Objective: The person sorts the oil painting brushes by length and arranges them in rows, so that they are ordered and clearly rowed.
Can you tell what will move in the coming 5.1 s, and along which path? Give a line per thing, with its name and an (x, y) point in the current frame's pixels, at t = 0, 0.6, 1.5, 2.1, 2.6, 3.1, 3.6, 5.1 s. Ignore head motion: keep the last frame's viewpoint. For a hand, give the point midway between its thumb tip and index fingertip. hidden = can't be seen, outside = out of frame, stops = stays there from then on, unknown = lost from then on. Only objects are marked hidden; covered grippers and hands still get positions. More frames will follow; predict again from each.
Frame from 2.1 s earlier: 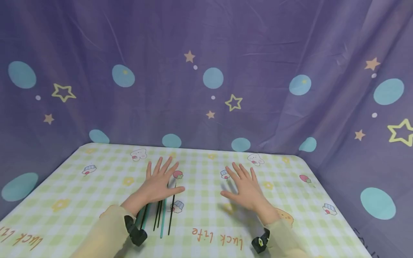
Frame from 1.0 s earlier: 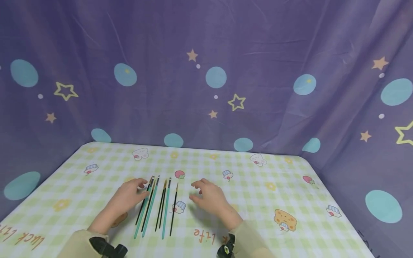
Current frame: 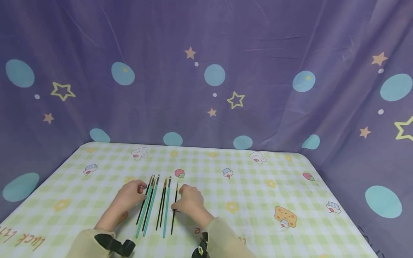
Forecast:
thin black paintbrush: (175, 208) (178, 206) (196, 190) (210, 178) (211, 173) stops
right hand: (171, 199) (173, 198) (192, 182) (205, 171) (206, 167) (204, 166) (204, 167) (181, 180)

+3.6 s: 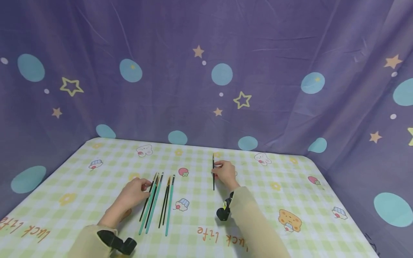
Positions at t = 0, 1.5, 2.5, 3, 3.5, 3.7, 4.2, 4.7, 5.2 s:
long teal paintbrush: (170, 206) (170, 206) (170, 205) (173, 204) (176, 205) (179, 205) (191, 208) (200, 214) (206, 219)
right hand: (208, 167) (185, 178) (166, 192) (167, 190) (170, 190) (173, 190) (186, 193) (194, 196) (201, 202)

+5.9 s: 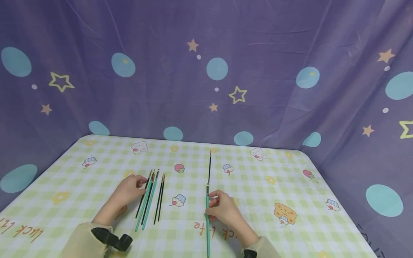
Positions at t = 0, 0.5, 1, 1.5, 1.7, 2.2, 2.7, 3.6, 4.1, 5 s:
long teal paintbrush: (208, 220) (209, 221) (210, 220) (209, 221) (209, 221) (206, 203) stops
right hand: (202, 204) (203, 206) (203, 207) (204, 207) (204, 205) (188, 194) (165, 191) (157, 193) (157, 192) (158, 197)

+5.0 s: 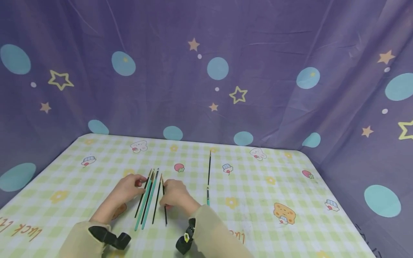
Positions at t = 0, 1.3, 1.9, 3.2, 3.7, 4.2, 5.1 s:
thin black paintbrush: (165, 201) (188, 185) (208, 174) (214, 168) stops
right hand: (158, 197) (183, 180) (203, 169) (211, 167) (211, 167) (200, 167) (160, 185)

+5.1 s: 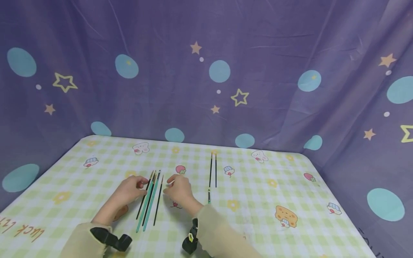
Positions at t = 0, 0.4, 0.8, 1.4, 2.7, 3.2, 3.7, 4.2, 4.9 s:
thin black paintbrush: (159, 200) (159, 200) (160, 200) (163, 200) (187, 182) (204, 172) (216, 168) (222, 170) (222, 170)
right hand: (161, 187) (154, 191) (155, 192) (156, 190) (179, 175) (198, 166) (211, 163) (218, 164) (218, 164)

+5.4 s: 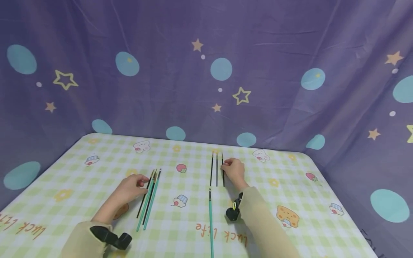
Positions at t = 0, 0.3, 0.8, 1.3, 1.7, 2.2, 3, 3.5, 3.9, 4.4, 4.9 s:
long teal paintbrush: (152, 199) (152, 199) (152, 199) (152, 199) (152, 199) (152, 199) (154, 202) (161, 203) (165, 204) (173, 202) (182, 202)
right hand: (219, 164) (212, 164) (192, 168) (171, 174) (158, 181) (150, 186) (151, 190) (154, 191) (158, 191) (167, 188) (175, 187)

